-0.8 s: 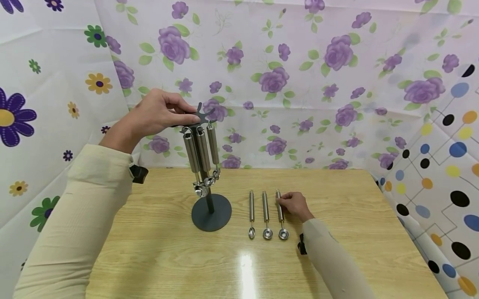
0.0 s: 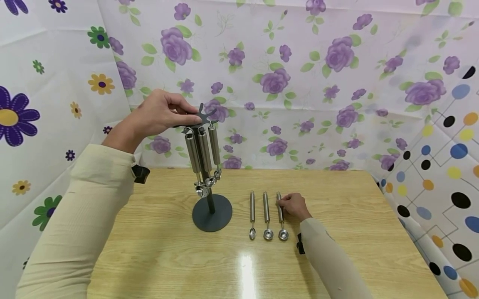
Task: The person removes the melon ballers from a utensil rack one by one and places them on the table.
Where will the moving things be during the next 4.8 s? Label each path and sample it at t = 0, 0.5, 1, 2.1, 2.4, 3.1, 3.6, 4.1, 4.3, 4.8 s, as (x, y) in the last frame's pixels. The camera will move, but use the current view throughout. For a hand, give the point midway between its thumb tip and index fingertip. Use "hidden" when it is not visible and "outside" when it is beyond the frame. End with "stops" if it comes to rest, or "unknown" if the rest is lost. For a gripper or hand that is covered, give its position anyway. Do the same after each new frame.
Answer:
steel melon baller: (216, 150) (216, 150) (216, 150) (216, 150) (216, 150) (216, 150) (215, 149) (217, 147) (219, 147) (225, 145)
right hand: (275, 202) (276, 201) (273, 172) (242, 144) (234, 139) (216, 134) (208, 137) (210, 137) (212, 137) (221, 135)

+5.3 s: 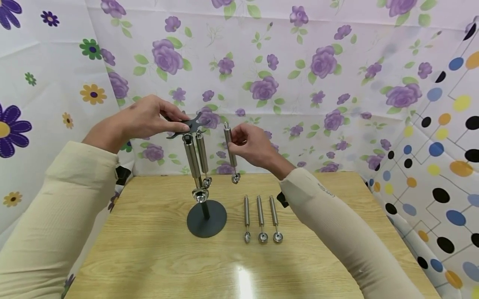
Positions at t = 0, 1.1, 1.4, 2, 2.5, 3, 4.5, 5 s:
steel melon baller: (231, 153) (259, 170) (262, 173) (270, 178) (276, 182) (282, 187) (292, 208) (292, 212)
right hand: (227, 143) (255, 160) (258, 162) (266, 166) (273, 171) (278, 178) (289, 197) (289, 200)

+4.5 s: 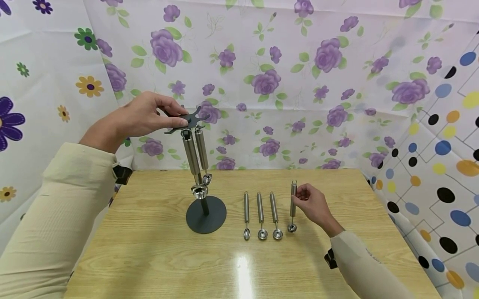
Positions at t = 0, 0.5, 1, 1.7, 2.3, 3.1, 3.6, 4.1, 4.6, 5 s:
steel melon baller: (293, 206) (292, 209) (291, 210) (289, 210) (288, 213) (288, 213) (290, 214) (290, 215) (297, 221) (297, 221)
right hand: (290, 195) (289, 198) (289, 196) (285, 195) (283, 200) (281, 203) (282, 202) (282, 201) (273, 186) (263, 176)

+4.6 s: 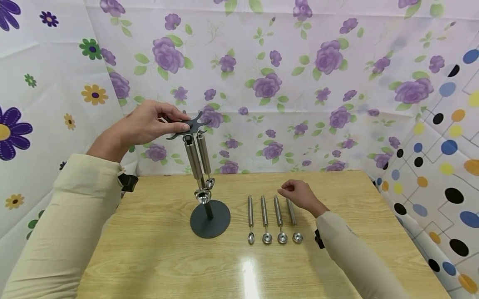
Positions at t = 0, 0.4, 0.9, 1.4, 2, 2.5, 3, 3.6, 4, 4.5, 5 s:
steel melon baller: (205, 159) (205, 159) (205, 159) (205, 159) (205, 159) (206, 153) (203, 155) (221, 153) (241, 160) (257, 165) (272, 173)
right hand: (276, 189) (266, 179) (249, 165) (232, 157) (212, 150) (203, 148) (200, 151) (218, 149) (237, 157) (252, 163) (268, 170)

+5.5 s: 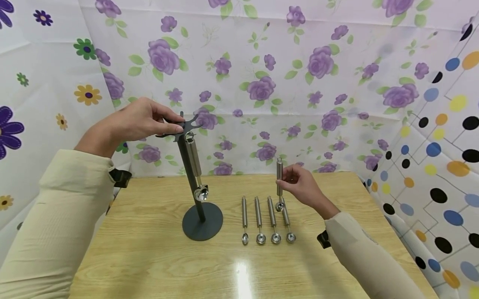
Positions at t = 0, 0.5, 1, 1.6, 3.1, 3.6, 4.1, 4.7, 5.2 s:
steel melon baller: (280, 183) (296, 193) (305, 202) (306, 213) (300, 218) stops
right hand: (275, 179) (290, 188) (300, 196) (300, 204) (293, 209) (293, 210) (290, 202) (269, 188) (243, 176)

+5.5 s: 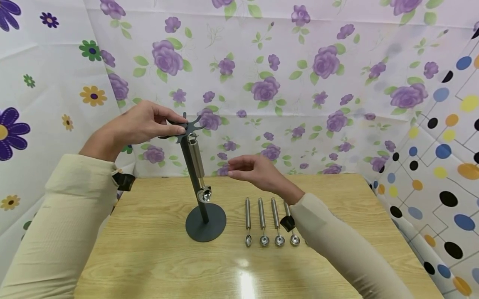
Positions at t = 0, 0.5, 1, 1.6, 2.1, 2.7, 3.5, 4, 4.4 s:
large steel scoop with hanging loop: (198, 168) (198, 168) (198, 170) (203, 170) (208, 171) (241, 178) (273, 186) (288, 189) (299, 193)
right hand: (227, 169) (205, 162) (193, 168) (199, 170) (204, 170) (236, 177) (266, 184) (281, 188) (293, 190)

